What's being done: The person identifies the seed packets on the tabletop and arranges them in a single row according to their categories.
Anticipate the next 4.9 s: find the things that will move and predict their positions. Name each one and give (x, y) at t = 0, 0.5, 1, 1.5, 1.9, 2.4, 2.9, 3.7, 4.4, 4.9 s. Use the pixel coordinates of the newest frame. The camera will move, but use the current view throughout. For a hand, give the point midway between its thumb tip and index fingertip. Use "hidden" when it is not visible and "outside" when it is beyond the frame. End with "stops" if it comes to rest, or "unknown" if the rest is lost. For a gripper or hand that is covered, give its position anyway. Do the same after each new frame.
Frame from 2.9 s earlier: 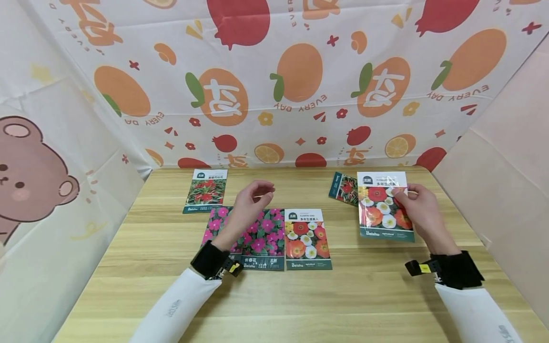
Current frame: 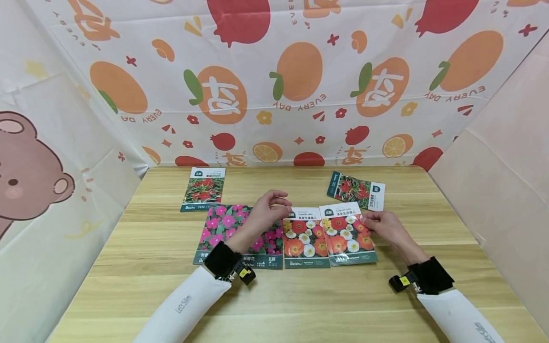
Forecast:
red balsam flower seed packet: (203, 189) (203, 189) (203, 189) (203, 189) (203, 189) (202, 189) (204, 187) (190, 186) (177, 172) (206, 168)
left hand: (287, 203) (283, 201) (280, 201) (267, 196) (227, 176) (193, 177) (195, 186) (176, 183) (159, 163) (195, 161)
right hand: (363, 223) (362, 228) (362, 230) (367, 230) (359, 221) (356, 213) (355, 215) (356, 214) (360, 209) (340, 197)

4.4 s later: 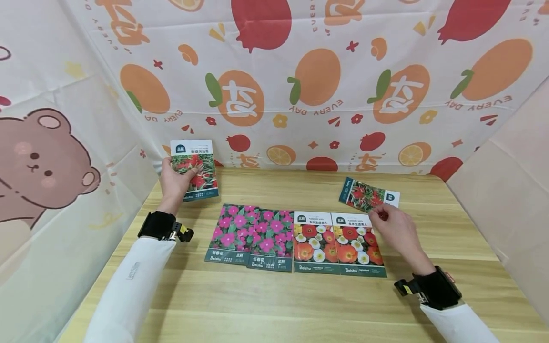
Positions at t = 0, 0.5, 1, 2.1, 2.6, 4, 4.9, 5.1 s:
red balsam flower seed packet: (195, 171) (223, 168) (269, 175) (297, 187) (331, 198) (402, 240) (404, 245) (400, 244)
left hand: (178, 161) (212, 160) (259, 167) (289, 179) (263, 175) (230, 180) stops
right hand: (373, 215) (353, 202) (329, 190) (315, 183) (348, 193) (423, 234) (427, 241) (427, 234)

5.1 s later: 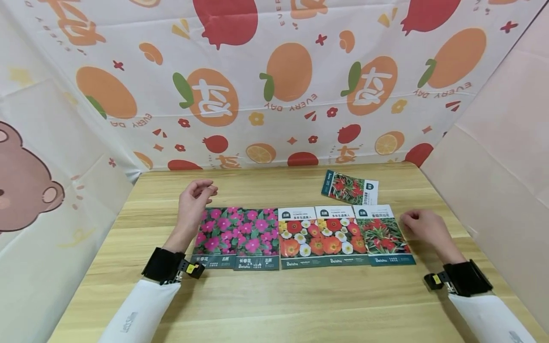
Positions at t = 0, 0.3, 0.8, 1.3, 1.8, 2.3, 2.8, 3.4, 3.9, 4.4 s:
red balsam flower seed packet: (350, 189) (350, 189) (350, 189) (350, 189) (349, 179) (349, 177) (330, 185) (308, 208) (301, 210) (294, 196)
left hand: (206, 185) (208, 185) (213, 186) (215, 186) (216, 188) (215, 188) (241, 189) (281, 205) (280, 211) (272, 205)
right hand: (404, 220) (391, 200) (378, 196) (377, 196) (376, 177) (375, 173) (354, 176) (321, 182) (314, 182) (323, 177)

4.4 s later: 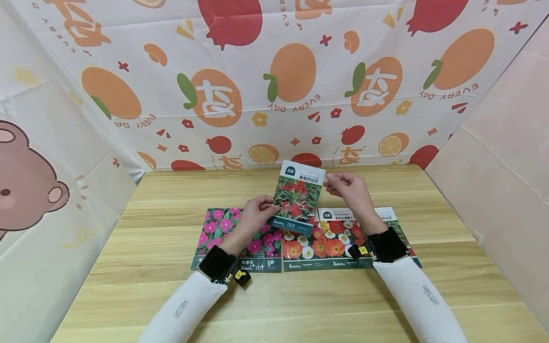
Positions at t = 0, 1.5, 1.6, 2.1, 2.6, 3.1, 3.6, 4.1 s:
red balsam flower seed packet: (297, 197) (296, 196) (299, 196) (326, 200) (376, 203) (410, 214) (425, 223) hidden
left hand: (275, 207) (275, 206) (274, 204) (260, 200) (236, 190) (228, 191) (223, 193) unknown
right hand: (326, 178) (315, 192) (317, 191) (345, 195) (395, 200) (433, 210) (450, 216) unknown

